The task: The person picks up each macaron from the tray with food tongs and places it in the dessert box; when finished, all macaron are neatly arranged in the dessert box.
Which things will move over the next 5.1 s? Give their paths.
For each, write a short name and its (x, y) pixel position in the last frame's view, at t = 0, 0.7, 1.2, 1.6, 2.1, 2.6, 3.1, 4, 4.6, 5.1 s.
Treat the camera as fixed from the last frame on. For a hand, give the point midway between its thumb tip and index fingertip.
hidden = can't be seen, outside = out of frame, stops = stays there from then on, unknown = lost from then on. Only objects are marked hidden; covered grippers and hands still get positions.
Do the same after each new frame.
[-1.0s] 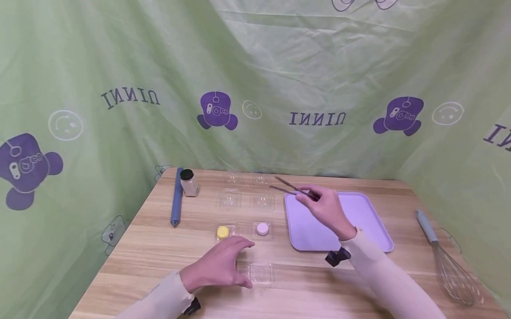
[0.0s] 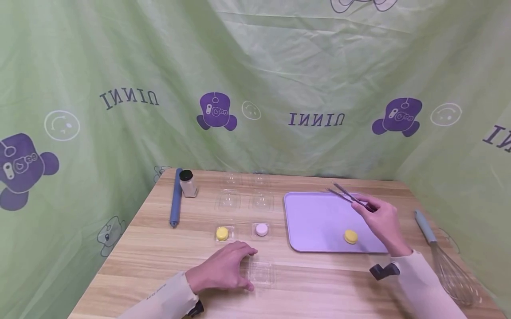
metal food tongs: (351, 198) (369, 229) (370, 240) (368, 240) (366, 236) (371, 218) (372, 195) (333, 184) (304, 202) (289, 227)
yellow macaron: (350, 237) (350, 237) (350, 237) (351, 236) (350, 231) (358, 209) (359, 184) (316, 173) (286, 194) (270, 224)
right hand: (355, 201) (376, 235) (375, 246) (373, 246) (372, 241) (379, 224) (380, 200) (339, 188) (310, 206) (294, 230)

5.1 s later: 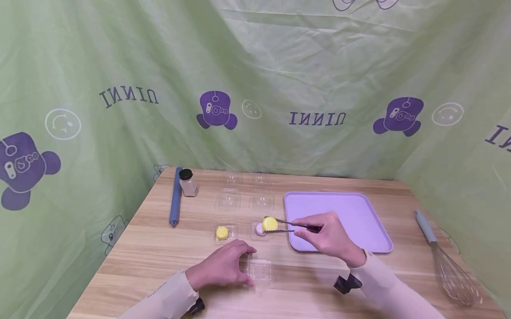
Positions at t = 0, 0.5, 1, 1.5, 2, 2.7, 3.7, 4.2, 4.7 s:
metal food tongs: (290, 227) (281, 254) (280, 261) (277, 262) (275, 262) (275, 261) (280, 244) (304, 207) (343, 178)
yellow macaron: (270, 224) (262, 255) (262, 266) stops
right hand: (294, 230) (286, 256) (284, 264) (281, 265) (279, 265) (279, 264) (286, 249) (308, 213) (349, 185)

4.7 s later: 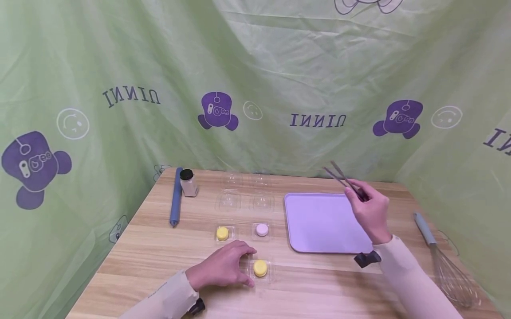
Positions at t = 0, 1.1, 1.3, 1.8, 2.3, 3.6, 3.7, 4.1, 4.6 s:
metal food tongs: (343, 179) (388, 190) (390, 194) (389, 209) (387, 213) (387, 220) stops
left hand: (255, 271) (255, 271) (255, 271) (255, 271) (255, 271) (254, 258) (250, 246) (215, 181) (206, 146)
right hand: (349, 186) (395, 194) (397, 198) (399, 210) (395, 214) (402, 207) (404, 204) (407, 174) (354, 128)

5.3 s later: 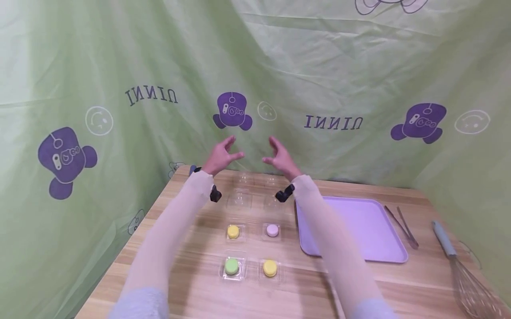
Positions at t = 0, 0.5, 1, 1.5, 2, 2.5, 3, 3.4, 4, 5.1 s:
clear plastic dessert box lid: (244, 179) (244, 179) (244, 179) (244, 179) (243, 178) (243, 176) (245, 169) (249, 164) (244, 177) (233, 179)
left hand: (239, 144) (242, 163) (236, 170) (237, 175) (237, 176) (238, 175) (241, 168) (239, 161) (239, 173) (235, 178)
right hand: (266, 147) (251, 168) (251, 173) (251, 175) (251, 176) (249, 175) (252, 167) (258, 159) (256, 179) (245, 191)

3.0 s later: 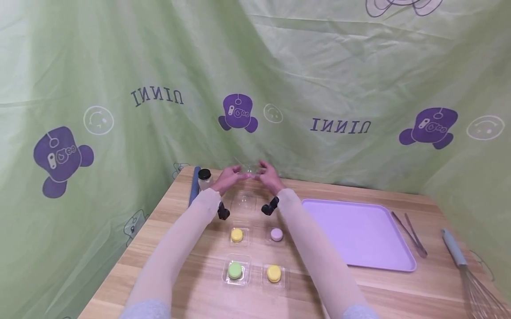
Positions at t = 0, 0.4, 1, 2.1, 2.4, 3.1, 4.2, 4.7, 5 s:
clear plastic dessert box lid: (250, 172) (255, 167) (249, 181) (239, 182) (238, 176) (244, 209) (239, 231) stops
left hand: (246, 170) (244, 164) (244, 175) (240, 181) (232, 177) (240, 209) (237, 233) stops
right hand: (256, 169) (263, 162) (261, 182) (250, 194) (255, 180) (248, 210) (243, 235) stops

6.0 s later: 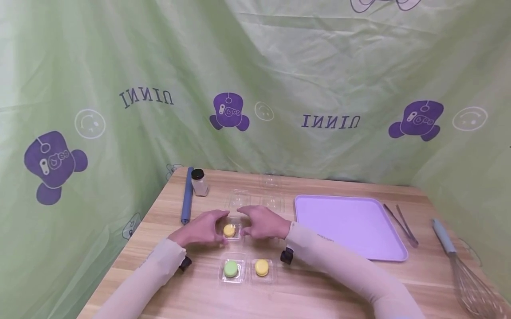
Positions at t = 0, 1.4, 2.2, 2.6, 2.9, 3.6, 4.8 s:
clear plastic dessert box lid: (271, 182) (271, 182) (271, 182) (271, 181) (271, 180) (271, 169) (268, 173)
left hand: (228, 228) (258, 150) (264, 178) (264, 180) (264, 182) (267, 171) (263, 168)
right hand: (238, 223) (288, 151) (279, 176) (277, 178) (277, 179) (278, 172) (278, 172)

